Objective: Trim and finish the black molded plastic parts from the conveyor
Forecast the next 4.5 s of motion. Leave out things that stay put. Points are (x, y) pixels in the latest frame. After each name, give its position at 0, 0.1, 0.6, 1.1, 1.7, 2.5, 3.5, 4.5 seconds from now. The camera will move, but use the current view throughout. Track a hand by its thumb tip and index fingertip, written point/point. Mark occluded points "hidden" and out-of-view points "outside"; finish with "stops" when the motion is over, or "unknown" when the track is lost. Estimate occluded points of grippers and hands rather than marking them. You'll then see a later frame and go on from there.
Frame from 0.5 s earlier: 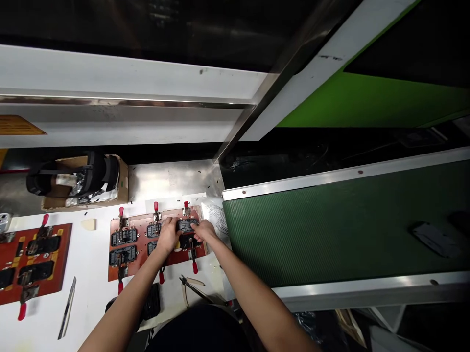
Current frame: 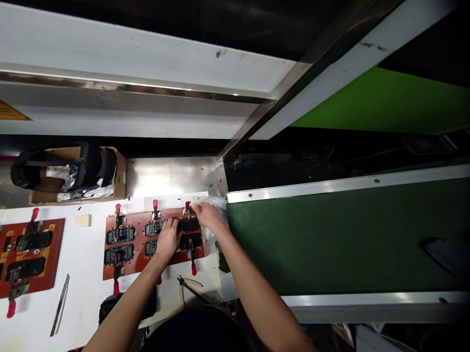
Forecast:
black molded plastic cover: (154, 229) (154, 229) (154, 229) (154, 229) (157, 229) outside outside outside
cream-handled cutting pliers: (187, 285) (187, 285) (187, 285) (187, 285) (187, 285) (210, 325) outside outside
left hand: (182, 228)/(181, 220) (182, 228)/(181, 221) (182, 229)/(182, 219) (153, 231)/(156, 222) (151, 234)/(153, 224) outside outside outside
right hand: (190, 207)/(194, 211) (185, 201)/(188, 203) (186, 196)/(192, 196) (148, 201)/(151, 202) (178, 257)/(176, 261) (209, 349)/(203, 315) outside outside

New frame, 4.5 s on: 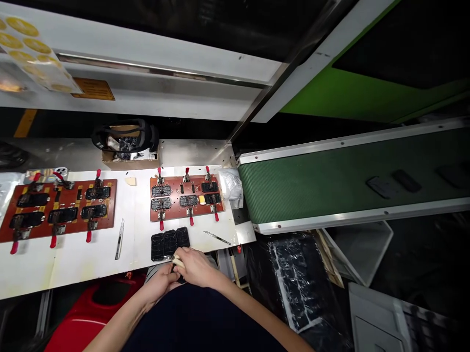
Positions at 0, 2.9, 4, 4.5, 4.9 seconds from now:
black molded plastic cover: (178, 271) (185, 231) hidden hidden hidden
cream-handled cutting pliers: (178, 262) hidden (204, 232) stops
left hand: (185, 274)/(185, 268) (161, 232)/(167, 234) (53, 194)/(61, 186) (53, 194)/(60, 181) (30, 190)/(41, 182)
right hand: (178, 268)/(179, 260) (203, 230)/(197, 229) unknown

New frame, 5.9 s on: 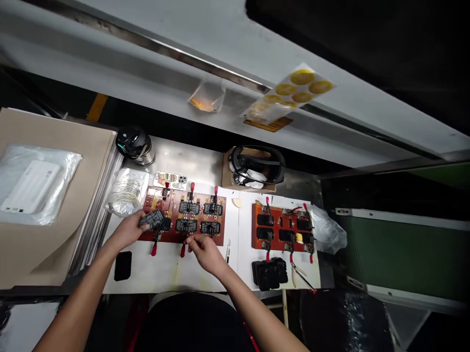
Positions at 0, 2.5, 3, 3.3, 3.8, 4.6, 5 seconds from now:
black molded plastic cover: (153, 220) (163, 319) (155, 322) (156, 325) (152, 322) stops
slim metal utility knife: (228, 251) (229, 251) (191, 301) (159, 334) (154, 331) (154, 332) (158, 324)
left hand: (153, 226)/(153, 221) (170, 333)/(177, 313) (160, 331)/(166, 314) (159, 335)/(164, 315) (155, 328)/(160, 312) (154, 327)/(160, 314) (153, 329)/(159, 315)
right hand: (188, 237)/(185, 246) (222, 272)/(223, 272) (192, 327)/(188, 327) outside/(156, 351) (149, 350)/(150, 347) (147, 350)/(150, 348) (151, 346)/(154, 346)

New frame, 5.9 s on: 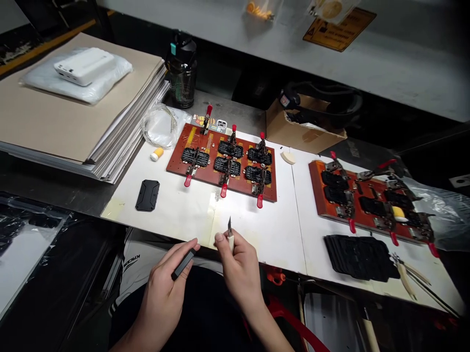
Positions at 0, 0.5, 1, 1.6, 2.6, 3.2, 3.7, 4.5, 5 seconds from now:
black molded plastic cover: (183, 264) (180, 248) (187, 267) (178, 258) (176, 261) (183, 256) (209, 225) (208, 217) (209, 219)
black molded plastic cover: (148, 196) (148, 196) (148, 196) (148, 196) (148, 196) (148, 196) (150, 194) (172, 226) (170, 210)
slim metal utility knife: (231, 239) (215, 253) (206, 256) (178, 271) (212, 243) (215, 242) (229, 216) (225, 214) (243, 218)
left hand: (190, 258)/(197, 240) (188, 245)/(192, 233) (190, 273)/(195, 252) (182, 258)/(192, 239) (183, 257)/(190, 241) (184, 262)/(202, 250) (159, 204)/(145, 187) (184, 230)/(174, 208) (204, 226)/(205, 205)
right hand: (214, 235)/(213, 251) (201, 247)/(202, 255) (189, 262)/(191, 258) (176, 274)/(174, 287) (206, 247)/(206, 265) (208, 238)/(200, 245) (216, 212)/(220, 226) (218, 222)/(217, 209) (233, 214)/(230, 203)

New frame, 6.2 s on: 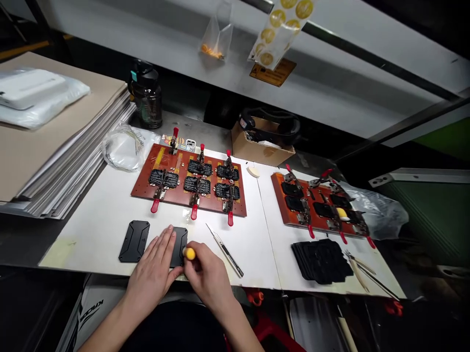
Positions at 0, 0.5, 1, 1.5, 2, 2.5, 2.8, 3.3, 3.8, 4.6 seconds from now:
small yellow and white bottle: (189, 253) (184, 259) (184, 254) (202, 236) (189, 248) (202, 263) (187, 255) (215, 252) (136, 236) (139, 232)
left hand: (180, 262)/(178, 234) (176, 260)/(177, 233) (181, 267)/(178, 235) (182, 267)/(179, 235) (181, 267)/(178, 236) (183, 271)/(178, 237) (183, 270)/(178, 237) (164, 265)/(163, 235) (137, 256)/(139, 223) (131, 262)/(135, 229)
right hand: (190, 261)/(187, 251) (185, 261)/(177, 250) (187, 255)/(181, 248) (197, 237)/(194, 232) (189, 255)/(187, 253) (200, 269)/(195, 265) (189, 261)/(185, 254) (209, 259)/(209, 246) (139, 246)/(138, 241) (137, 243)/(135, 240)

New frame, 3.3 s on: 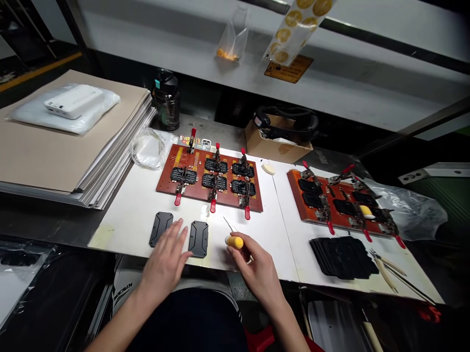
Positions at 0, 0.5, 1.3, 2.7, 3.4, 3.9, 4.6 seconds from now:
small yellow and white bottle: (236, 242) (165, 226) (168, 222) (164, 236) (173, 254) (172, 277) (147, 169)
left hand: (189, 252)/(189, 225) (165, 244)/(166, 215) (160, 248)/(163, 219) (159, 250)/(163, 221) (160, 249)/(161, 218) (167, 275)/(170, 259) (154, 175)/(143, 171)
right hand: (231, 247)/(230, 236) (168, 234)/(166, 230) (165, 232)/(163, 229) (168, 246)/(162, 240) (173, 262)/(176, 261) (180, 294)/(180, 295) (265, 293)/(268, 290)

